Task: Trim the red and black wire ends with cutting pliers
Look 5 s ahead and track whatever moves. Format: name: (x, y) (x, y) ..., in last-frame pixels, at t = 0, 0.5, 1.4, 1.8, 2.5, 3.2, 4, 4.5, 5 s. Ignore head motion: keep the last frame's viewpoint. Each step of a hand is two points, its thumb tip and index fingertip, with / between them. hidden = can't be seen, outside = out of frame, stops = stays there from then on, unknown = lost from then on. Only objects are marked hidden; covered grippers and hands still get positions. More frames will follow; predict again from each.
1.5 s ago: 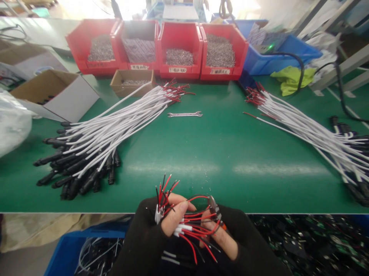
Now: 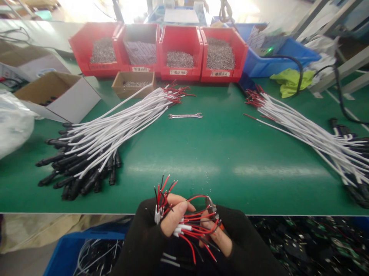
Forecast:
bunch of white cables with red and black wire ends: (178, 225) (177, 225) (182, 224) (181, 224) (182, 225) (182, 224) (187, 221) (186, 222) (183, 223)
orange-handled cutting pliers: (214, 212) (214, 212) (220, 209) (219, 210) (218, 209) (222, 205) (211, 213) (221, 195) (230, 196)
left hand: (183, 200)/(191, 210) (184, 200)/(191, 212) (186, 201)/(193, 212) (187, 203)/(192, 217) (187, 203)/(192, 218) (188, 203)/(194, 216) (195, 214)/(197, 212) (192, 212)/(196, 204) (188, 204)/(188, 218)
right hand: (197, 215)/(201, 240) (195, 211)/(201, 239) (200, 210)/(197, 215) (203, 214)/(204, 220) (193, 216)/(206, 232) (209, 208)/(204, 214) (195, 215)/(191, 203) (194, 203)/(195, 202) (212, 202)/(208, 198)

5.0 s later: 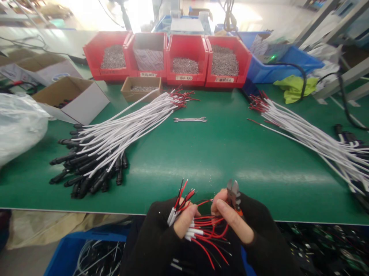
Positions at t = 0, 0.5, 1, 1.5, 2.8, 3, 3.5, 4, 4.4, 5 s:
orange-handled cutting pliers: (235, 199) (225, 216) (222, 216) stops
left hand: (193, 205)/(193, 220) (194, 202)/(202, 221) (194, 202)/(200, 225) (194, 203)/(198, 225) (189, 200)/(202, 211) (190, 201)/(202, 212) (191, 199)/(201, 217) (191, 203)/(204, 220) stops
right hand: (217, 204)/(213, 201) (210, 217)/(211, 231) (204, 221)/(215, 245) (207, 220)/(210, 230) (199, 227)/(211, 237) (197, 222)/(206, 234) (206, 220)/(205, 230) (205, 221)/(204, 220) (203, 220)/(208, 228) (207, 220)/(211, 231)

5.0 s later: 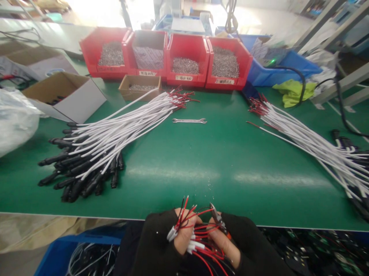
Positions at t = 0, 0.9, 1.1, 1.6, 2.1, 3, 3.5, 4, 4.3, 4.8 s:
orange-handled cutting pliers: (219, 221) (220, 219) (219, 217) (222, 210) (236, 209) (206, 224) (215, 213) (224, 206) (228, 206) (227, 215)
left hand: (192, 210)/(204, 227) (189, 213)/(204, 224) (191, 211)/(205, 226) (189, 210)/(201, 229) (193, 214)/(202, 240) (199, 221)/(199, 229) (185, 220)/(190, 210) (195, 218)/(194, 221) (194, 219)/(197, 224) (190, 210)/(201, 213)
right hand: (205, 226)/(209, 237) (196, 228)/(197, 229) (199, 218)/(199, 237) (205, 211)/(214, 239) (212, 208)/(203, 211) (189, 220)/(183, 209) (194, 220)/(195, 201) (199, 210)/(198, 208) (202, 208)/(201, 213) (202, 212)/(200, 225)

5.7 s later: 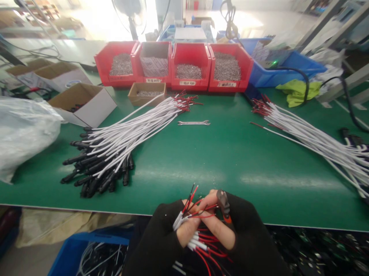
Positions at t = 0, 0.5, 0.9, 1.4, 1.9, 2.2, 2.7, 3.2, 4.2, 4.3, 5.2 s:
orange-handled cutting pliers: (225, 208) (228, 209) (226, 216) (221, 224) (222, 225) (222, 225) (221, 224) (220, 223) (219, 225) (220, 224) (224, 217)
left hand: (191, 217)/(193, 207) (191, 209)/(190, 212) (195, 203)/(204, 221) (200, 209)/(212, 218) (202, 209)/(214, 213) stops
right hand: (201, 212)/(199, 208) (206, 206)/(201, 218) (210, 217)/(205, 235) (208, 229)/(195, 221) (212, 232)/(201, 228) (209, 231)/(198, 221) (208, 229)/(198, 229) (207, 229)/(195, 223) (210, 233)/(200, 220) (210, 232)/(200, 220) (212, 217)/(201, 220)

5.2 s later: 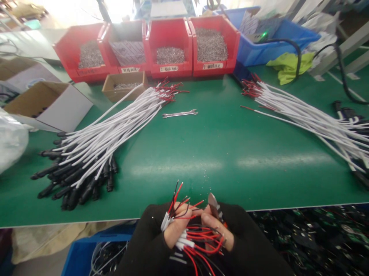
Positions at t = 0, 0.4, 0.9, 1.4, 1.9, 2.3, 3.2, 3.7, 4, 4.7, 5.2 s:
bunch of white cables with red and black wire ends: (180, 234) (182, 237) (188, 235) (183, 234) stops
orange-handled cutting pliers: (217, 210) (225, 210) (241, 211) (224, 206) (228, 215) (218, 221) (217, 220) stops
left hand: (191, 208)/(197, 212) (186, 215)/(189, 223) (185, 218)/(191, 207) (192, 215)/(196, 222) (192, 210)/(205, 218) (193, 209)/(204, 217) (192, 210)/(205, 218) (193, 208)/(202, 216) (192, 209)/(202, 217) (191, 210)/(202, 222) (193, 211)/(204, 223)
right hand: (204, 213)/(195, 215) (201, 210)/(199, 214) (206, 217)/(204, 209) (200, 209)/(198, 209) (210, 217)/(208, 227) (201, 229)/(196, 220) (201, 223)/(194, 233) (202, 226)/(200, 241) (202, 227)/(196, 241) (202, 224)/(194, 234) (204, 229)/(198, 219)

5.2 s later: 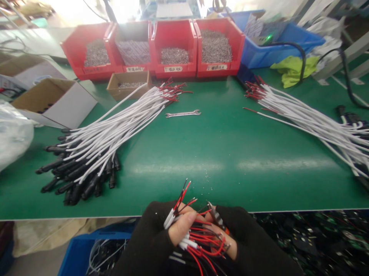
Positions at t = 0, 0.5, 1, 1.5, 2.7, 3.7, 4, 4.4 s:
orange-handled cutting pliers: (217, 219) (217, 218) (217, 218) (217, 217) (228, 205) (213, 225) stops
left hand: (194, 211)/(205, 223) (194, 210)/(206, 222) (194, 210)/(204, 222) (195, 209)/(205, 219) (193, 218)/(200, 228) (190, 208)/(205, 217) stops
right hand: (204, 228)/(199, 219) (208, 229)/(201, 216) (209, 227)/(203, 214) (204, 225)/(193, 218) (200, 206)/(198, 206) (196, 232)/(188, 227) (198, 225)/(192, 219) (199, 227)/(191, 221)

